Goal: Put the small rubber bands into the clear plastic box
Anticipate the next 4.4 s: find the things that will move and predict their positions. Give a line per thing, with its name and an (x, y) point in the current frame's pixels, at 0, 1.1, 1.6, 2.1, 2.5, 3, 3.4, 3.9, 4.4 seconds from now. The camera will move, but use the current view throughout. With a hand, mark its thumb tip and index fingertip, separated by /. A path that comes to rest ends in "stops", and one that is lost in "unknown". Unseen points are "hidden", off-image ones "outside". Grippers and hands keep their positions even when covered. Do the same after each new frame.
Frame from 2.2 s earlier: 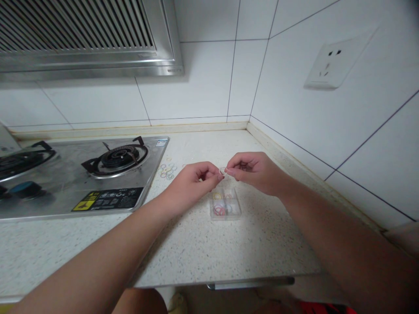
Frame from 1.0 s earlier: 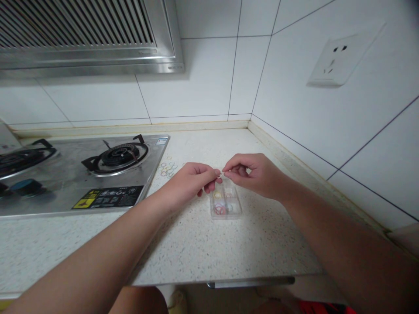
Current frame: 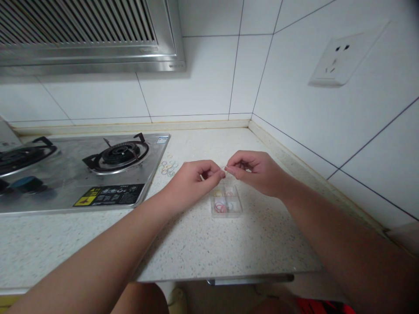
pale small rubber band: (225, 172) (224, 171) (223, 177) (224, 173) (226, 172) (211, 177) (213, 181) hidden hidden
left hand: (224, 173)/(221, 182) (220, 176)/(220, 180) (219, 176)/(219, 181) (219, 175)/(219, 179) (220, 177)/(220, 181) (211, 178)/(210, 182) (210, 180)/(208, 184) (198, 165)/(195, 169) (169, 158)/(166, 160)
right hand: (227, 170)/(227, 171) (227, 172)/(226, 171) (225, 183)/(226, 181) (226, 176)/(228, 175) (228, 171)/(230, 171) (235, 182)/(236, 183) (235, 187)/(236, 188) (234, 177)/(235, 179) (236, 173)/(236, 175)

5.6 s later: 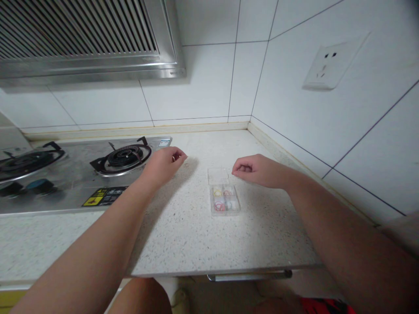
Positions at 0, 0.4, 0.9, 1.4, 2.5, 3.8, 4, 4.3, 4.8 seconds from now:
yellow small rubber band: (187, 158) (210, 164) (226, 172) (226, 171) (220, 166) (224, 168) stops
left hand: (186, 157)/(184, 160) (209, 163)/(208, 168) (226, 172)/(225, 176) (224, 171)/(223, 175) (221, 165)/(219, 170) stops
right hand: (235, 175)/(235, 177) (230, 176)/(229, 177) (226, 175)/(226, 176) (229, 173)/(230, 175) (221, 167)/(225, 169) (226, 168)/(229, 171) (225, 169)/(227, 172) (226, 171)/(229, 173) (223, 172)/(225, 174)

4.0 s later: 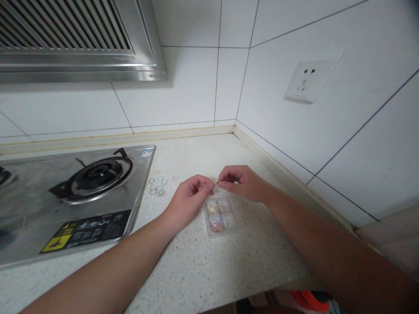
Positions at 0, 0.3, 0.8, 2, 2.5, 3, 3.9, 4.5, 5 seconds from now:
left hand: (214, 185)/(213, 189) (214, 185)/(213, 189) (215, 183)/(214, 189) (213, 181)/(212, 196) stops
right hand: (217, 186)/(219, 186) (219, 188)/(221, 187) (217, 189)/(218, 189) (219, 187)/(217, 183) (217, 190)/(216, 187) (219, 198)/(210, 180) (219, 193)/(218, 187) (219, 190)/(220, 187) (220, 193)/(217, 184)

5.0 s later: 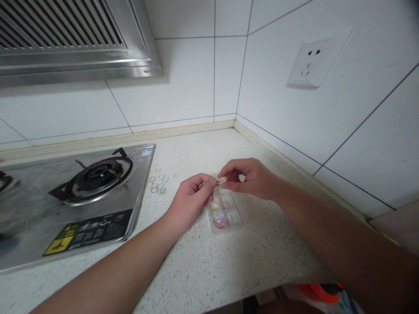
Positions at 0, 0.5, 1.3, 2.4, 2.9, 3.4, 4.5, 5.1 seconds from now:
yellow small rubber band: (221, 181) (218, 181) (220, 181) (217, 186) (217, 187) (214, 206) stops
left hand: (218, 179)/(216, 191) (217, 179)/(216, 189) (220, 181)/(218, 191) (216, 189)/(218, 199) (215, 183)/(216, 197) (207, 178)/(212, 183) (156, 157)/(159, 161) (157, 176)/(155, 173)
right hand: (222, 187)/(219, 179) (223, 183)/(218, 177) (221, 188)/(217, 180) (220, 186)/(215, 182) (221, 186)/(221, 186) (218, 206)/(216, 205) (228, 173)/(226, 175) (229, 175)/(228, 177)

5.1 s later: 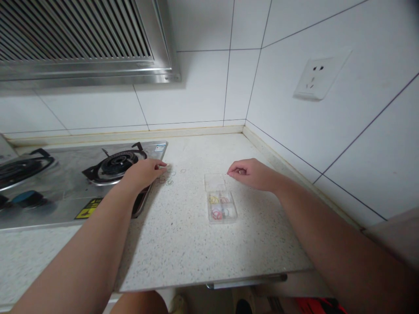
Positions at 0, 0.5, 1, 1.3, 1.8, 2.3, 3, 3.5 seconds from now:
whitish small rubber band: hidden hidden hidden hidden (169, 175) (191, 166) (216, 183) (218, 182)
left hand: (166, 169)/(165, 167) (160, 169)/(158, 169) (169, 176)/(169, 175) (170, 177)/(168, 178) (169, 176)/(166, 177) (191, 161)/(189, 166) (221, 180)/(216, 187) (221, 186)/(217, 184)
right hand: (231, 175)/(230, 176) (231, 175)/(230, 177) (230, 177)/(230, 178) (231, 177)/(230, 179) (231, 178)/(231, 180) (230, 176)/(229, 178) (219, 183)/(215, 181) (219, 180)/(220, 181)

